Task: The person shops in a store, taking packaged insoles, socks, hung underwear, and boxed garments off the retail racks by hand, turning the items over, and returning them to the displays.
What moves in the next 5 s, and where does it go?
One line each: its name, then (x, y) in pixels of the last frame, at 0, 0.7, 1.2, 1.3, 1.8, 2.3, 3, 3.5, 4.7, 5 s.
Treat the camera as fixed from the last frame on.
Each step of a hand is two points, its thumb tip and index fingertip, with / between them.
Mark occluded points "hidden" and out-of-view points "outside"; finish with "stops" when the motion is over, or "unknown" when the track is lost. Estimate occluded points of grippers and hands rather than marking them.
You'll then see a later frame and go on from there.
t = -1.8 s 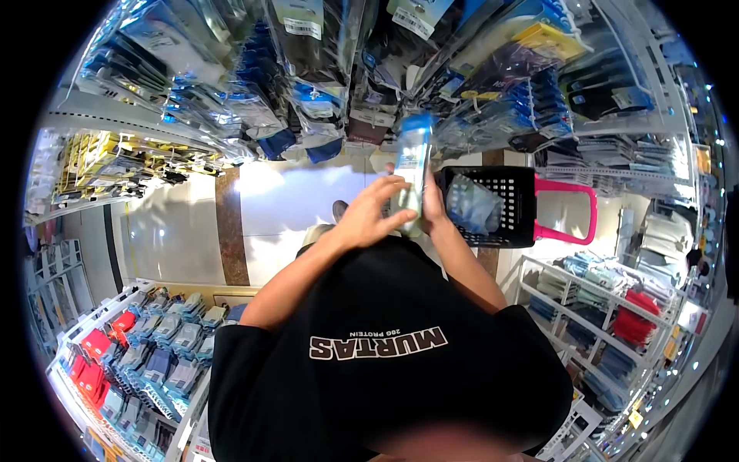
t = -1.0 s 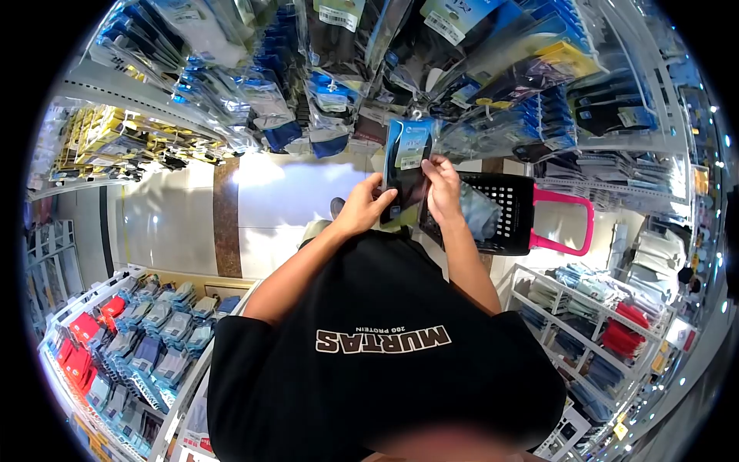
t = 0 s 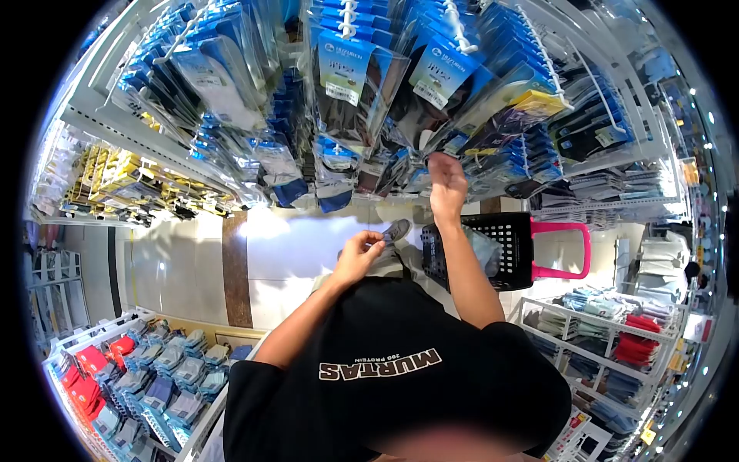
black socks in blue-topped pack: (428, 95) (442, 108) (425, 169) (408, 185) (387, 206) (406, 218) (445, 168) (430, 93) stops
navy socks in yellow pack: (515, 118) (515, 118) (515, 118) (515, 118) (515, 118) (515, 118) (515, 118) (515, 118) (514, 134) (541, 170)
left hand: (383, 243)/(381, 238) (378, 240)/(377, 237) (370, 215)/(381, 217) (365, 215)/(376, 212) (374, 226)/(376, 225) (393, 240)/(393, 229) (371, 229)/(374, 230) (365, 231)/(368, 233) (374, 241)/(374, 242) (378, 243)/(378, 243)
right hand: (430, 164)/(436, 156) (448, 140)/(453, 145) (447, 191)/(444, 182) (431, 201)/(428, 199) (416, 206)/(420, 189) (413, 214)/(386, 213) (464, 174)/(469, 170) (449, 111)/(453, 107) (522, 146)/(525, 152) (549, 183)/(551, 171)

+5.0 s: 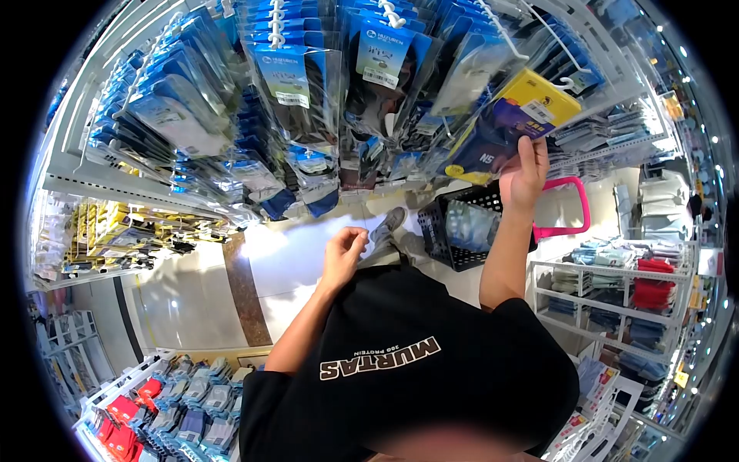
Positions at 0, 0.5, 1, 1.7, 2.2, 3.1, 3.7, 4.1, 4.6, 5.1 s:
navy socks in yellow pack: (510, 127) (381, 215) (376, 216) (403, 212) (456, 180) (471, 90) stops
black ankle socks in blue-topped pack: hidden hidden hidden hidden hidden (429, 158) (438, 148) (464, 176) (464, 206) (494, 204)
left hand: (366, 234)/(367, 235) (371, 224)/(375, 217) (378, 234)/(372, 217) (396, 253)/(395, 237) (395, 236)/(393, 228) (417, 236)/(413, 232) (448, 239)/(440, 237) (446, 232)/(438, 227) (461, 222)/(456, 216) (489, 229)/(487, 221)
right hand: (522, 138)/(522, 126) (404, 204)/(400, 203) (387, 209)/(382, 197) (415, 209)/(392, 204) (473, 179)/(472, 173) (479, 118)/(484, 111) (436, 143)/(439, 142) (469, 170)/(469, 171) (472, 188)/(464, 187) (481, 197)/(454, 198)

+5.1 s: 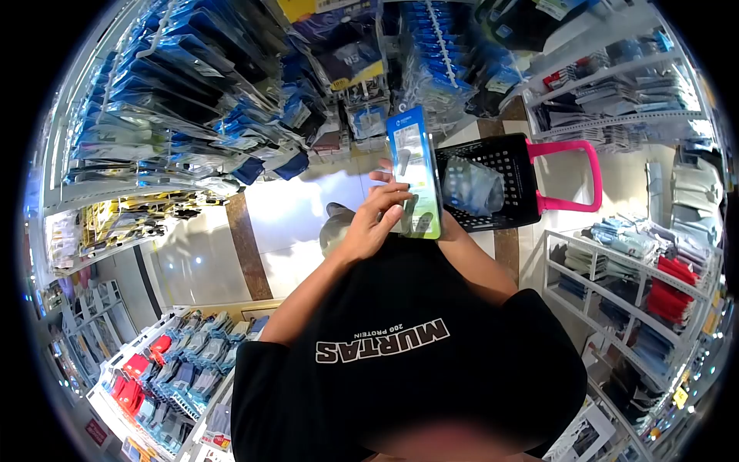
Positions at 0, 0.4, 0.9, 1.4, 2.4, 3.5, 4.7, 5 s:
black ankle socks in blue-topped pack: (413, 174) (416, 178) (393, 140) (391, 110) (365, 109) stops
gray socks in blue-topped pack: (440, 102) (440, 102) (440, 102) (440, 102) (445, 112) (417, 193) (450, 151) (454, 114)
left hand: (401, 208)/(407, 197) (398, 208)/(404, 198) (367, 199)/(373, 194) (361, 206)/(371, 206) (370, 206)/(379, 209) (411, 216)/(409, 198) (385, 199)/(384, 190) (378, 204)/(381, 200)
right hand: (415, 163)/(381, 164) (422, 174)/(390, 169) (408, 136)/(409, 136) (398, 118)/(408, 106) (465, 114)/(468, 109) (419, 163)/(402, 167) (465, 144)/(466, 141) (463, 114)/(466, 112)

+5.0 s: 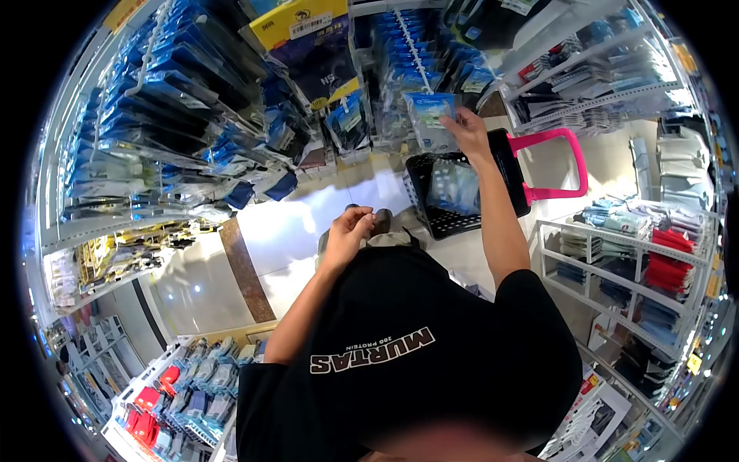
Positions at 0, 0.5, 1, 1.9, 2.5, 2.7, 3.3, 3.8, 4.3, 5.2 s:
gray socks in blue-topped pack: (433, 120) (432, 123) (430, 106) (419, 109) stops
black low-cut socks in blue-topped pack: (471, 85) (471, 85) (471, 85) (471, 85) (473, 87) (499, 105) (504, 139) (517, 143) (506, 128) (505, 68)
left hand: (369, 216)/(372, 212) (345, 201)/(350, 198) (342, 196)/(347, 193) (400, 174)/(400, 172) (447, 163)/(445, 162) (455, 156)/(449, 153) (490, 156)/(487, 155) (502, 162)/(501, 161) (460, 151)/(456, 151) (459, 159)/(459, 162)
right hand: (442, 119)/(445, 116) (442, 122)/(443, 119) (437, 102)/(440, 97) (486, 95)/(490, 94) (490, 87)/(490, 84) (511, 96)/(505, 91) (526, 124)/(517, 118) (519, 136)/(489, 128) (506, 121)/(504, 117) (529, 65)/(531, 58)

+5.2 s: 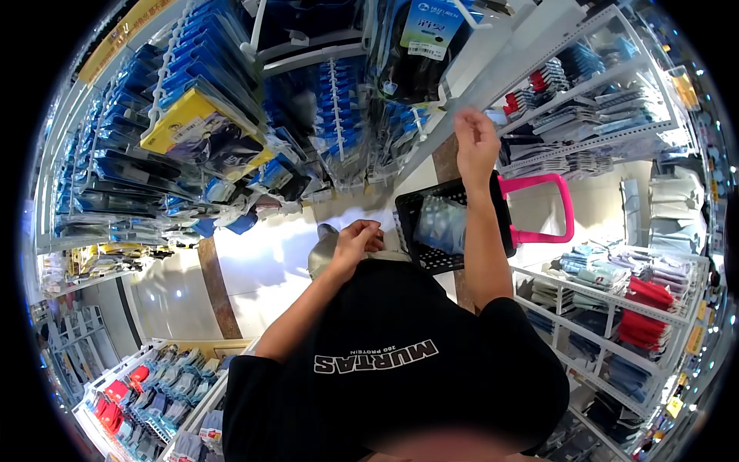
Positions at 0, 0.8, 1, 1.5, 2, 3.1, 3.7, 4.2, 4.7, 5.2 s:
black crew socks in blue-topped pack: (421, 49) (451, 91) (464, 116) (455, 135) (407, 172) (467, 94) (429, 55) stops
left hand: (375, 225)/(378, 227) (373, 226)/(378, 228) (377, 224)/(383, 226) (378, 217)/(388, 218) (397, 230)/(389, 213) (409, 270)/(409, 254) (403, 269)/(403, 254) (406, 281)/(411, 269) (394, 280)/(397, 271) (429, 264)/(429, 255)
right hand: (455, 120)/(463, 109) (477, 109)/(479, 102) (491, 136)/(493, 128) (482, 153)/(477, 135) (433, 178)/(431, 165) (486, 96)/(494, 90) (449, 120)/(459, 110) (418, 281)/(417, 290) (422, 301)/(422, 303) (535, 245)/(541, 245)

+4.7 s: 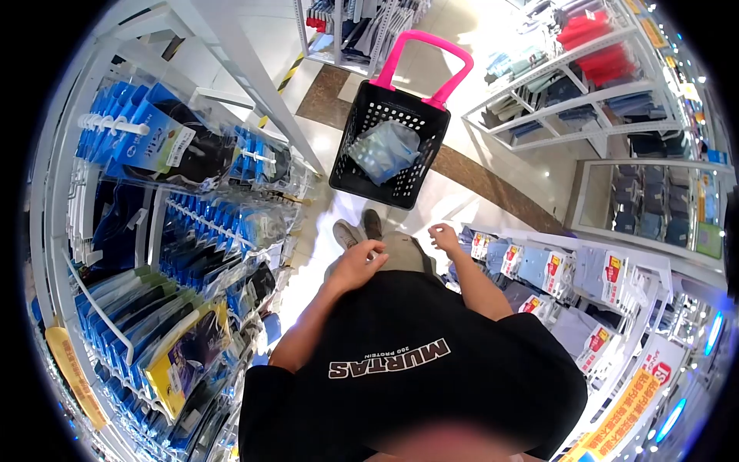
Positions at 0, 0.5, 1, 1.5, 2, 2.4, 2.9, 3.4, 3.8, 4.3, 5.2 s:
black shopping basket with pink handle: (389, 147) (389, 147) (388, 142) (379, 166) (371, 210) (369, 214) (365, 222) (358, 213) stops
left hand: (386, 257)/(382, 247) (394, 218)/(387, 210) (444, 150)/(432, 146) (472, 143)/(461, 140) (428, 122)/(414, 136) (412, 161)/(413, 171) (409, 200)/(399, 213) (421, 26)/(415, 30) outside outside outside
right hand: (429, 229)/(430, 229) (451, 102)/(455, 95) (436, 47)/(433, 37) (432, 72)/(429, 72) (440, 132)/(426, 135) (436, 60)/(428, 59) (449, 44)/(445, 46) outside unknown

